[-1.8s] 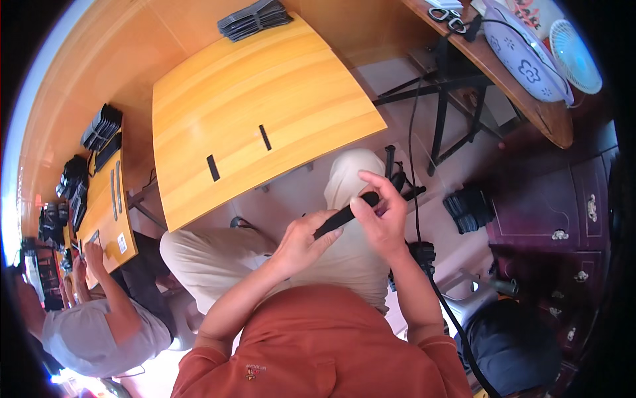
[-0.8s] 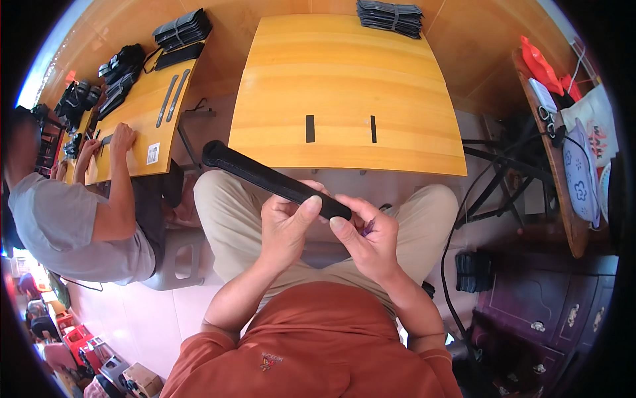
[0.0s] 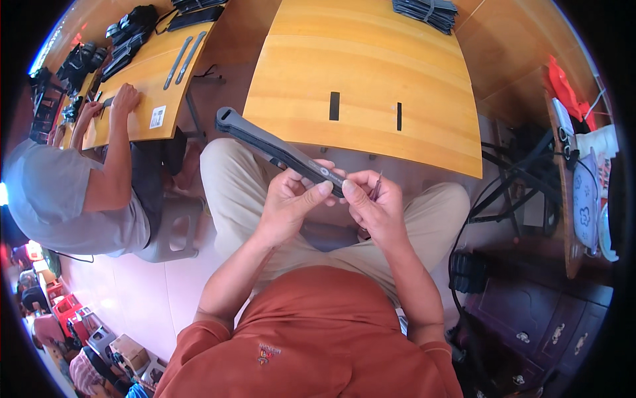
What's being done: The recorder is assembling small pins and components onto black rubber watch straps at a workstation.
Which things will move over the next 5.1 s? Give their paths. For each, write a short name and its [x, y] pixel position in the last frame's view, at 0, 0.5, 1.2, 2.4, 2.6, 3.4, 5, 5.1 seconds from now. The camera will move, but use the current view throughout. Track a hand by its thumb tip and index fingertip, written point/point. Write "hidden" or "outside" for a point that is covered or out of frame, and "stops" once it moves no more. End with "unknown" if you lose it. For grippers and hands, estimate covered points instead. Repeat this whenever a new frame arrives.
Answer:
bunch of dark gray straps: [282, 152] [276, 165] [277, 172] [277, 173] [278, 171] [274, 180] [283, 185] [286, 186]
small purple-handled pick tool: [376, 190] [368, 197] [362, 201] [340, 205] [341, 203] [340, 202] hidden hidden
left hand: [326, 184]/[329, 162] [326, 200]/[325, 175] [327, 206]/[329, 183] [327, 202]/[329, 183] [328, 201]/[330, 182] [331, 202]/[328, 185] [333, 220]/[331, 204] [332, 222]/[330, 206]
right hand: [349, 181]/[343, 192] [336, 197]/[338, 196] [338, 200]/[338, 194] [354, 219]/[347, 203] [355, 214]/[345, 198] [351, 217]/[345, 199] [356, 227]/[343, 214] [356, 229]/[343, 216]

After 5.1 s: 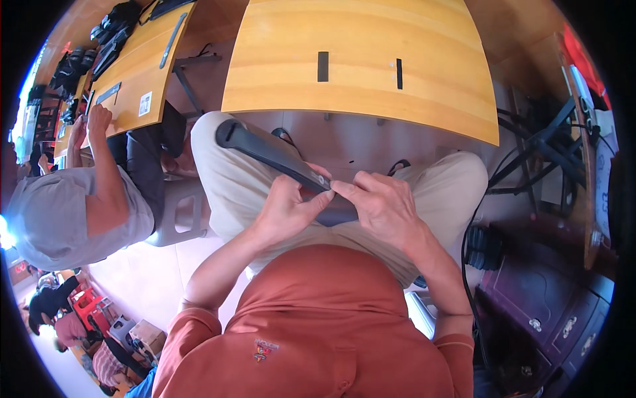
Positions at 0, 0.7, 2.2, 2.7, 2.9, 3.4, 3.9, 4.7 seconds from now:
bunch of dark gray straps: [274, 157] [282, 174] [279, 161] [274, 166] [274, 167] [278, 179] [306, 171] [308, 168]
left hand: [328, 194]/[326, 177] [336, 183]/[329, 169] [327, 185]/[326, 177] [325, 185]/[322, 177] [325, 186]/[322, 177] [329, 197]/[326, 187] [337, 215]/[340, 205] [328, 226]/[332, 215]
right hand: [355, 202]/[340, 187] [349, 196]/[343, 172] [344, 193]/[339, 179] [343, 198]/[336, 178] [344, 199]/[336, 178] [352, 201]/[341, 188] [343, 226]/[340, 195] [337, 225]/[334, 218]

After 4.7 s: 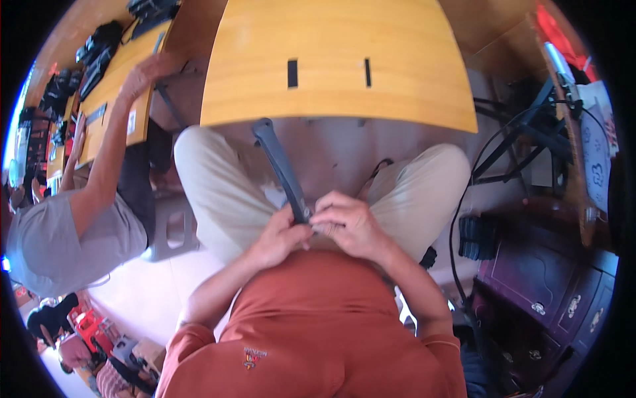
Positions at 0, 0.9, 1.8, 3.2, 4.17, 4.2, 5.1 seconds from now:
bunch of dark gray straps: [286, 174] [265, 167] [250, 160] [217, 169] [221, 187] [222, 188] [234, 204]
single dark gray strap: hidden outside [231, 3] [237, 21] stops
left hand: [310, 229]/[314, 218] [257, 217]/[270, 230] [273, 196]/[282, 192] [275, 177]/[274, 157] [279, 178]/[272, 163] [279, 178]/[271, 163] [284, 185]/[274, 169]
right hand: [318, 226]/[315, 220] outside [248, 36]/[253, 28] [300, 177]/[289, 166] [296, 178]/[288, 165] [294, 178]/[288, 165] [293, 189]/[299, 186]

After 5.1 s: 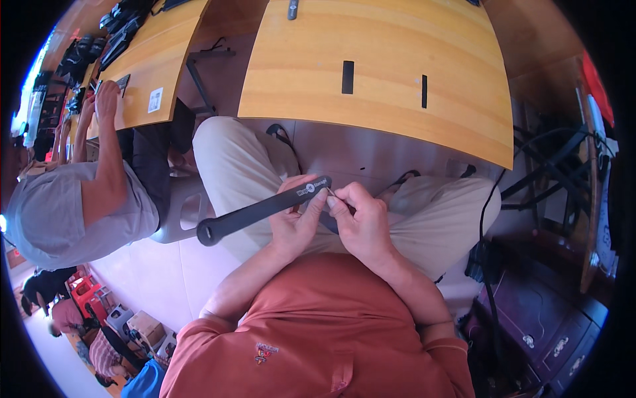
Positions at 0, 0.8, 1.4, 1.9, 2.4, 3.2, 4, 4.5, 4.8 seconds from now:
bunch of dark gray straps: [265, 208] [280, 233] [271, 181] [278, 181] [235, 205] [251, 172] [262, 176] [262, 182] [261, 183]
small purple-handled pick tool: [338, 198] [345, 208] [349, 216] [350, 221] [317, 226] [337, 209] [344, 211] hidden hidden
left hand: [321, 194]/[313, 176] [315, 218]/[318, 205] [318, 217]/[320, 203] [320, 229]/[327, 223] [234, 203]/[290, 191] [298, 207]/[303, 193] [311, 205]/[311, 186] [315, 206]/[312, 184] [316, 208]/[313, 185]
right hand: [331, 200]/[337, 197] [355, 217]/[332, 207] [337, 216]/[333, 206] [342, 207]/[341, 206] [300, 223]/[306, 215] [323, 211]/[320, 201] [330, 217]/[327, 202] [336, 209]/[327, 194] [337, 210]/[330, 199]

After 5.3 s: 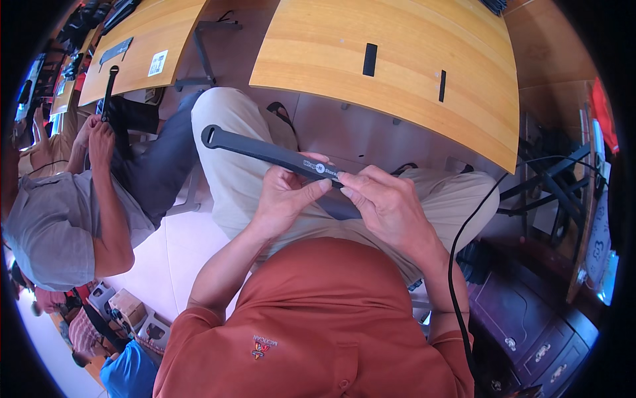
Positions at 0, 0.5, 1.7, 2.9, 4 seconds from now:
bunch of dark gray straps: [270, 153] [273, 152] [269, 156] [277, 172] [289, 164]
left hand: [327, 184]/[325, 159] [326, 182]/[324, 159] [326, 181]/[319, 163] [329, 192]/[326, 177] [333, 207]/[332, 189]
right hand: [350, 192]/[344, 176] [350, 191]/[343, 176] [347, 193]/[340, 177] [355, 185]/[354, 173] [351, 210]/[350, 204]

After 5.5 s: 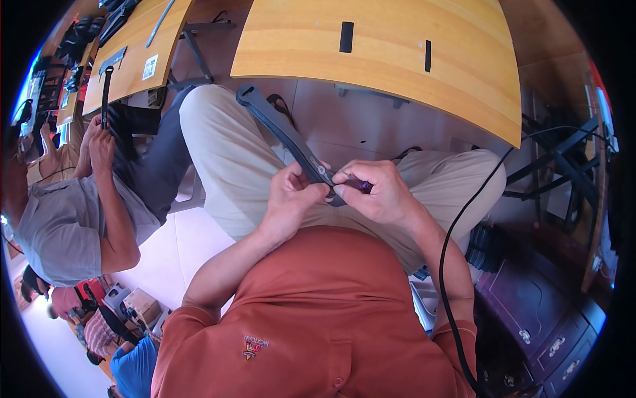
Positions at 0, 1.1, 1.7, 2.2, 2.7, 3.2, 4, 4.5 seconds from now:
bunch of dark gray straps: [289, 138] [292, 144] [288, 149] [289, 152] [285, 150] stops
small purple-handled pick tool: [357, 184] [360, 182] [339, 187] [339, 185] [337, 186] [357, 184] [337, 187] [337, 186]
right hand: [343, 190]/[340, 180] [343, 184]/[338, 171] [344, 195]/[339, 180] [343, 191]/[338, 184] [343, 190]/[340, 189] [342, 186]/[333, 173] [342, 194]/[346, 197] [341, 191]/[344, 194]

